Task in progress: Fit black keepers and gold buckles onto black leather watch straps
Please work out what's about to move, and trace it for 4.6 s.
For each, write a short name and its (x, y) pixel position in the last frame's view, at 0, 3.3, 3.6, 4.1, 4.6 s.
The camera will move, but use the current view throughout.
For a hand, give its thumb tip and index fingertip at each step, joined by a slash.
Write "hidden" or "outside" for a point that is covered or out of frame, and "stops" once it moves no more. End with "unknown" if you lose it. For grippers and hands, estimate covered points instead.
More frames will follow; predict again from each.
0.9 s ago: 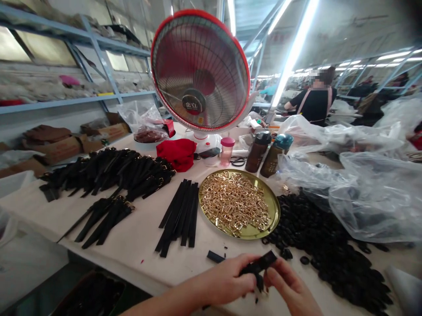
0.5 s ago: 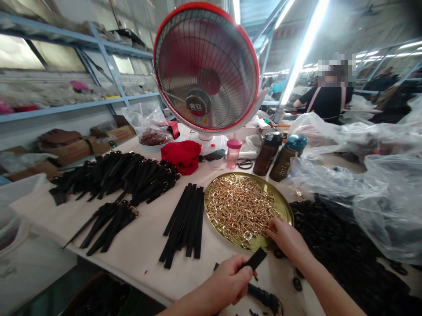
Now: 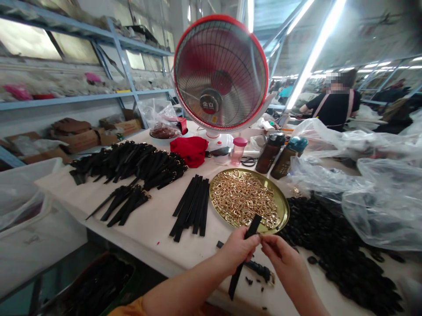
black leather watch strap: (245, 248) (265, 265) (268, 276) (270, 276) (274, 280)
gold buckle: (261, 237) (260, 263) (266, 275) stops
left hand: (263, 236)/(255, 238) (269, 279)/(258, 284) (265, 292)/(267, 294) (268, 282)/(263, 289) (271, 289)/(264, 295)
right hand: (263, 245)/(261, 242) (271, 273)/(265, 266) (270, 277)/(266, 274) (274, 277)/(270, 278) (272, 283)/(273, 285)

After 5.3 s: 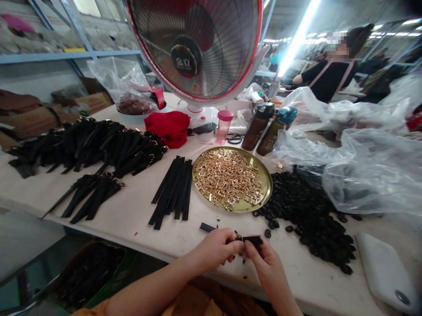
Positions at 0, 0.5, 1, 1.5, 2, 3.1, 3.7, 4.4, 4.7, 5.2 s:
black leather watch strap: (245, 241) (243, 242) (250, 239) (251, 250) (252, 250) (245, 260) (247, 259) stops
gold buckle: (239, 239) hidden hidden hidden (248, 252) hidden (266, 255) (268, 261) (270, 266) (269, 262)
black keeper loop: (276, 225) (277, 221) (262, 241) (258, 253) hidden hidden hidden hidden (250, 268) (248, 265)
left hand: (242, 246)/(236, 249) (244, 246)/(243, 253) (253, 244)/(251, 247) (251, 257)/(250, 263) (245, 261)/(254, 234) (252, 275)/(249, 265) (240, 266)/(244, 274) (248, 271)/(247, 279) (245, 270)/(248, 276) (246, 272)/(253, 273)
right hand: (245, 242)/(243, 244) (278, 223)/(280, 223) (263, 241)/(257, 242) (262, 248)/(253, 241) (261, 249)/(254, 254) (257, 253)/(256, 262) (255, 248)/(256, 248) (252, 255)/(257, 253) (253, 265)/(255, 254) (252, 257)/(254, 251)

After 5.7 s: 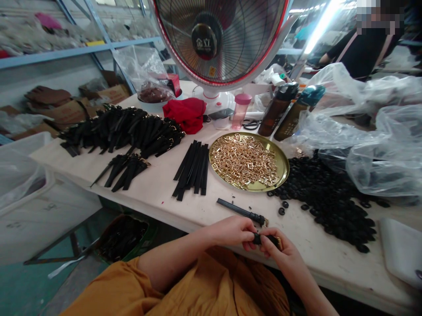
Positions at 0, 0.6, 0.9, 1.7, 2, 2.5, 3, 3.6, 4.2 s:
black leather watch strap: (258, 239) (258, 235) (257, 232) (249, 241) (251, 248) (258, 236) (259, 238) (259, 235) (257, 232)
left hand: (253, 240)/(258, 243) (255, 240)/(254, 246) (256, 240)/(250, 246) (259, 240)/(255, 249) (257, 245)/(254, 252) (256, 244)/(253, 249) (260, 247)/(257, 253) (258, 241)/(254, 246) (254, 231)/(254, 241)
right hand: (262, 237)/(262, 237) (263, 233)/(263, 233) (264, 229)/(264, 231) (270, 232)/(266, 236) (266, 238)/(265, 245) (267, 232)/(264, 233) (265, 236)/(261, 235) (273, 233)/(267, 225) (271, 231)/(265, 231)

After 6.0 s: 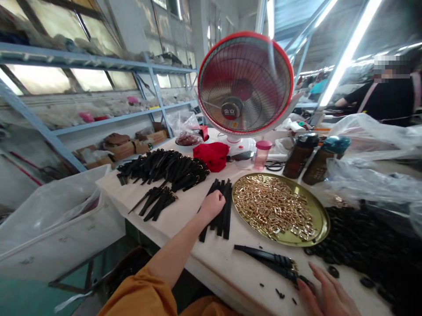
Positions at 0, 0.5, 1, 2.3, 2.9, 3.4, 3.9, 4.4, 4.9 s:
black leather watch strap: (214, 211) outside (286, 301) (305, 306) (275, 244) (259, 258) (265, 273) (271, 277) (272, 274)
black keeper loop: (333, 272) (333, 272) (330, 274) (302, 300) hidden hidden hidden hidden hidden
gold buckle: hidden hidden hidden hidden (300, 234) (303, 240) (291, 271) (294, 271) (301, 277)
left hand: (225, 200)/(225, 201) outside (299, 302)/(313, 296) (296, 308)/outside (276, 246)/(280, 250) (276, 248)/(275, 250) (288, 272)/(284, 273) (295, 273)/(291, 274) (289, 283)/(288, 290)

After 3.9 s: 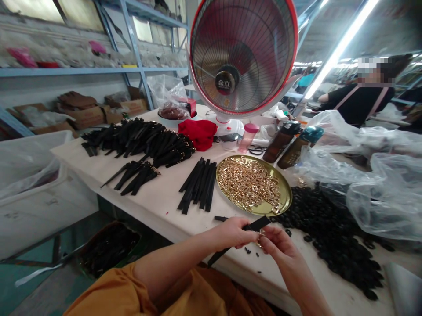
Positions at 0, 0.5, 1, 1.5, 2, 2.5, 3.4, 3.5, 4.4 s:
black leather watch strap: (240, 239) (243, 241) (245, 239) (259, 245) (261, 243) (261, 251) (265, 244) (264, 241) (258, 237)
gold buckle: (260, 236) (262, 236) (267, 240) (265, 244) (255, 244) (261, 249) (260, 239) (259, 239) hidden
black keeper loop: (288, 232) (288, 232) (288, 232) (288, 232) (288, 232) (288, 232) (288, 232) (288, 232) (269, 237)
left hand: (258, 237)/(255, 238) (263, 237)/(259, 238) (258, 245)/(256, 249) (262, 251)/(259, 259) (257, 248)/(255, 259) (260, 258)/(256, 264) (270, 251)/(263, 251) (268, 247)/(268, 243) (259, 239)/(257, 245)
right hand: (262, 238)/(262, 230) (265, 238)/(264, 234) (269, 242)/(269, 237) (270, 245)/(271, 247) (263, 248)/(262, 253) (263, 251)/(261, 250) (277, 252)/(268, 258) (288, 243)/(278, 247) (276, 242)/(276, 242)

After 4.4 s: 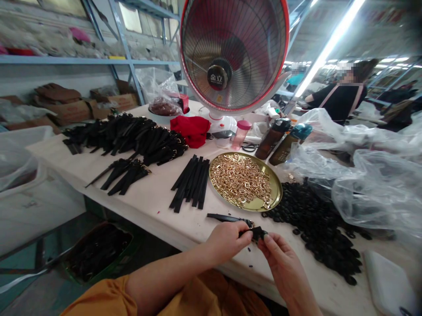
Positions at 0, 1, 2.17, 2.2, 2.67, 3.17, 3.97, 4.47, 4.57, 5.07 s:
black leather watch strap: (249, 233) (248, 246) (254, 247) (254, 247) (254, 253) (250, 254) (250, 264) (251, 257) (252, 258) (250, 265)
gold buckle: hidden hidden (256, 249) (256, 249) (261, 252) (267, 255) (274, 261) (269, 257) (269, 259) (271, 268)
black keeper loop: (260, 233) (265, 246) hidden hidden hidden hidden (256, 263) (254, 264) stops
left hand: (250, 235)/(248, 240) (254, 251)/(250, 252) (253, 252)/(258, 240) (252, 251)/(257, 239) (253, 257)/(252, 243) (249, 259)/(243, 254) (256, 270)/(255, 275) (255, 264)/(253, 266) (253, 265)/(253, 267) (253, 266)/(253, 269)
right hand: (266, 237)/(267, 237) (269, 248)/(265, 249) (262, 245)/(257, 244) (261, 245)/(256, 243) (260, 251)/(251, 249) (263, 253)/(256, 254) (261, 250)/(265, 253) (256, 251)/(259, 252) (256, 255)/(258, 255) (257, 262)/(258, 264)

